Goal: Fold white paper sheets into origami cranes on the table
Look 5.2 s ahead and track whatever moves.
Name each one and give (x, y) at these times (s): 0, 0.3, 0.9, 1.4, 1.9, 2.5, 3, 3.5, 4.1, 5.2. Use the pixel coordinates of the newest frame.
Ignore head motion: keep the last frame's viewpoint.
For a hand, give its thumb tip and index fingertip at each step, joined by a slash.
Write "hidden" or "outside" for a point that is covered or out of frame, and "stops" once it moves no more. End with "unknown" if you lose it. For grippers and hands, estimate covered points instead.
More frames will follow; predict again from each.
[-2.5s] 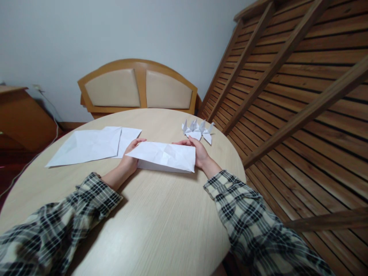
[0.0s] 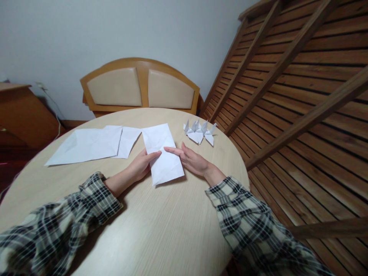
folded white paper sheet: (162, 153) (163, 155) (165, 157) (167, 161) (167, 163) (172, 156) (181, 148) (173, 140) (167, 146) (160, 143)
left hand: (163, 153)/(164, 143) (163, 155)/(164, 145) (165, 157)/(167, 148) (167, 162)/(169, 151) (167, 164)/(169, 156) (168, 163)/(171, 159) (168, 164)/(171, 161) unknown
right hand: (179, 142)/(161, 150) (178, 143)/(161, 153) (181, 140)/(166, 149) (181, 139)/(166, 150) (186, 135)/(171, 144) (198, 130)/(185, 133) (211, 127)/(196, 127) (208, 128)/(195, 129) (186, 139)/(187, 139) (179, 142)/(179, 139)

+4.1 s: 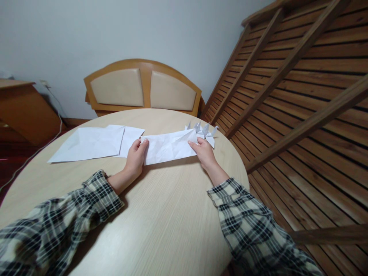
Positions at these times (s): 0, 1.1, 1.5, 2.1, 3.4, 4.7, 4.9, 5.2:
folded white paper sheet: (169, 146) (162, 144) (162, 144) (158, 143) (155, 143) stops
left hand: (149, 141)/(147, 145) (165, 154)/(166, 160) (165, 153)/(166, 159) (159, 146)/(158, 146) (160, 149)/(157, 149) (162, 152)/(164, 151) (162, 152)/(164, 150) (160, 146)/(164, 148)
right hand: (188, 140)/(188, 141) (181, 143)/(181, 140) (182, 143)/(181, 142) (178, 147)/(178, 146) (180, 150)/(178, 148) (181, 144)/(181, 147) (181, 144)/(184, 145) (181, 145)/(185, 142)

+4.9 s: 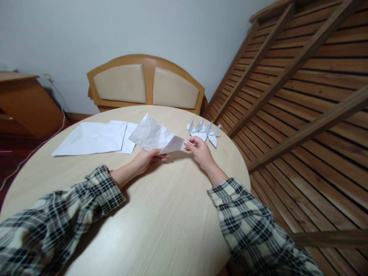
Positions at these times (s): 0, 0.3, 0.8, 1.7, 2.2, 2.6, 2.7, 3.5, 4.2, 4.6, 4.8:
folded white paper sheet: (158, 137) (159, 138) (159, 138) (157, 137) (166, 143) (167, 142) (167, 141) (161, 136) stops
left hand: (164, 150)/(166, 147) (163, 143)/(167, 145) (167, 149)/(169, 150) (167, 149)/(167, 152) (169, 157)/(168, 156) (171, 155)/(170, 157) (170, 153)/(170, 158) (167, 149)/(165, 161) (168, 151)/(169, 160) stops
right hand: (183, 142)/(186, 143) (184, 143)/(188, 140) (184, 142)/(188, 141) (181, 145)/(182, 142) (177, 150)/(178, 150) (178, 147)/(181, 149) (179, 146)/(181, 148) (193, 133)/(185, 140) (173, 148)/(174, 158) (173, 148)/(175, 159) (176, 146)/(175, 158)

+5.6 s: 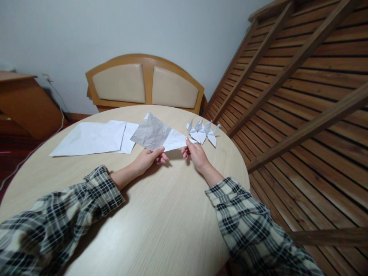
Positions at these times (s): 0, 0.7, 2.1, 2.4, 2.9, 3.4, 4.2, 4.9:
folded white paper sheet: (160, 135) (160, 133) (169, 140) (158, 140) (159, 141) (162, 143) (165, 143) (167, 145)
left hand: (166, 148)/(167, 160) (165, 148)/(165, 158) (158, 149)/(164, 139) (148, 136)/(155, 145) (148, 135)/(154, 140) (151, 138)/(157, 138) (163, 147)/(163, 149) (167, 154)/(166, 152)
right hand: (185, 137)/(182, 152) (191, 133)/(188, 147) (187, 137)/(178, 150) (183, 139)/(179, 143) (182, 141)/(180, 154) (188, 139)/(181, 153) (182, 142)/(183, 147) (184, 141)/(189, 148)

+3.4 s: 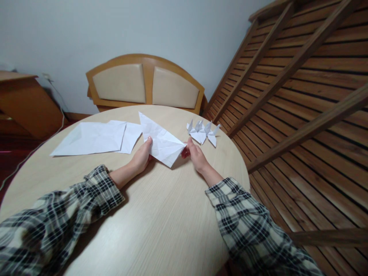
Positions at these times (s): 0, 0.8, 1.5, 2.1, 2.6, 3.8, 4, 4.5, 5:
left hand: (151, 137)/(157, 138) (163, 146)/(163, 149) (167, 154)/(166, 152) (163, 147)/(163, 149) (161, 144)/(162, 147) (166, 151)/(163, 148) (166, 152)/(164, 148) (163, 143)/(163, 150) (160, 139)/(165, 150)
right hand: (188, 138)/(181, 153) (182, 142)/(183, 147) (184, 141)/(189, 147) (187, 140)/(187, 132) (185, 148)/(177, 143) (181, 156)/(171, 151) (179, 156)/(171, 151) (177, 151)/(173, 149) (178, 145)/(178, 151)

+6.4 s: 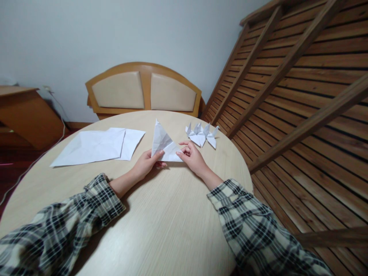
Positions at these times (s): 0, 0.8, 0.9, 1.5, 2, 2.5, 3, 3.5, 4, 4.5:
folded white paper sheet: (164, 146) (170, 152) (170, 153) (170, 153) (172, 151) (176, 148) (169, 150) (169, 152) (168, 152) (174, 157)
left hand: (165, 152)/(164, 157) (167, 158)/(165, 163) (167, 159)/(165, 164) (168, 159)/(164, 165) (168, 156)/(165, 162) (162, 149)/(162, 155) (158, 146)/(159, 152) (159, 147)/(159, 153) (158, 147)/(159, 152) (162, 150)/(162, 158)
right hand: (176, 153)/(179, 146) (171, 158)/(174, 156) (171, 158)/(174, 157) (171, 157)/(173, 153) (176, 152)/(176, 153) (179, 148)/(180, 150) (179, 145)/(177, 149) (177, 147)/(176, 152) (175, 149)/(175, 153) (176, 156)/(173, 151)

